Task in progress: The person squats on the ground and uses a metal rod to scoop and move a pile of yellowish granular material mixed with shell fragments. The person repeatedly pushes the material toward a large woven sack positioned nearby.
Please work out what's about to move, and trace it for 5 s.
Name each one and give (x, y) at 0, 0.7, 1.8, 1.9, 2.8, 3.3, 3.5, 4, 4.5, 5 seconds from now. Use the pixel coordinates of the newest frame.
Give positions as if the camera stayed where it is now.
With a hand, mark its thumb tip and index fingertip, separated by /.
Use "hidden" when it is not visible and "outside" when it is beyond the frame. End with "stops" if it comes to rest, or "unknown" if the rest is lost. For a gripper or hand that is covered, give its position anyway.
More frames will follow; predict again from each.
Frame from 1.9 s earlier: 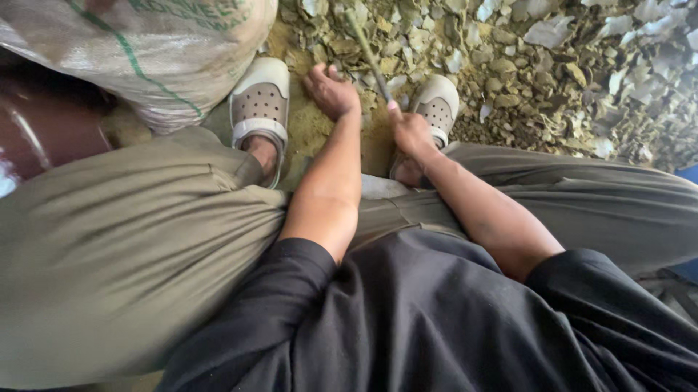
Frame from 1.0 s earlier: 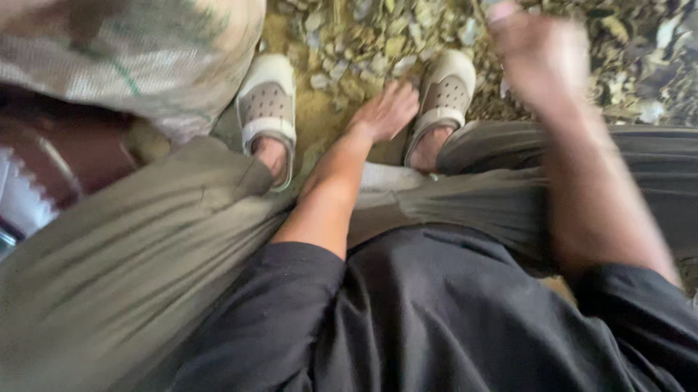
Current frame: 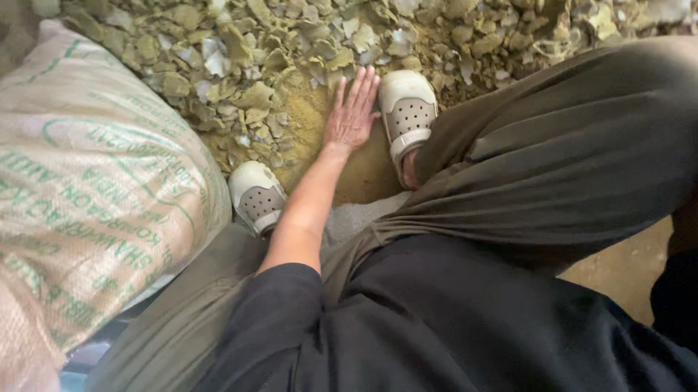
metal rod: hidden hidden outside outside outside outside outside (309, 2) hidden hidden
pile of yellowish shell-like fragments: (284, 49) (267, 46) (317, 19) (315, 20) (298, 29) (280, 21) (279, 17) outside (267, 13) (278, 20)
left hand: (369, 110)/(375, 76) (404, 40)/(411, 3) (274, 107)/(243, 120) (280, 105)/(247, 117) (236, 62)/(192, 56) (132, 13)/(93, 25) outside outside/(190, 1) outside/(8, 18) outside
right hand: (531, 17)/(534, 50) outside/(565, 3) outside/(472, 7) outside/(467, 2) outside outside outside outside outside outside

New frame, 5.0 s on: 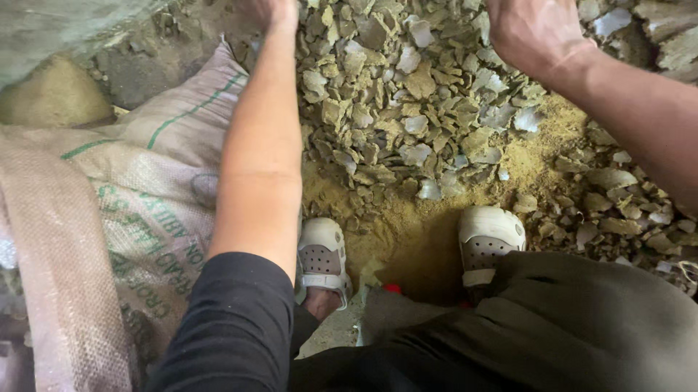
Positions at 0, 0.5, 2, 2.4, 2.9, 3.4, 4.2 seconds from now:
metal rod: hidden hidden (548, 84) (455, 99) (395, 118) (446, 107) (505, 82)
pile of yellowish shell-like fragments: (404, 98) (426, 99) (428, 112) (426, 110) (427, 111) (435, 117) (425, 110)
left hand: outside outside (382, 138)/(351, 112) (385, 148)/(350, 120) (388, 148)/(349, 118) (394, 155)/(353, 119) (401, 159)/(355, 118)
right hand: (506, 6)/(510, 8) (505, 24)/(544, 31) (520, 135)/(509, 156) (468, 161)/(468, 181) (444, 163)/(450, 184) (472, 156)/(475, 170) (526, 133)/(521, 155)

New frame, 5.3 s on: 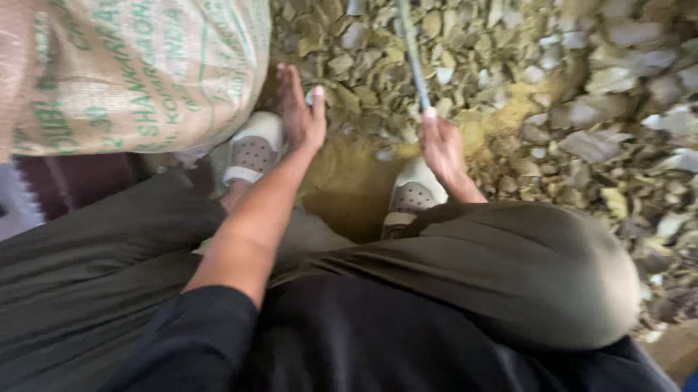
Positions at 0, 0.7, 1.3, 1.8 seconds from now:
metal rod: (412, 54) (414, 24) stops
pile of yellowish shell-like fragments: (398, 60) (399, 27) (420, 24) (403, 31)
left hand: (317, 90)/(286, 66) (323, 15)/outside (370, 40)/outside (342, 103)/(305, 63)
right hand: (426, 116)/(417, 136) (429, 88)/(426, 113) (433, 76)/(429, 104) (421, 76)/(422, 102)

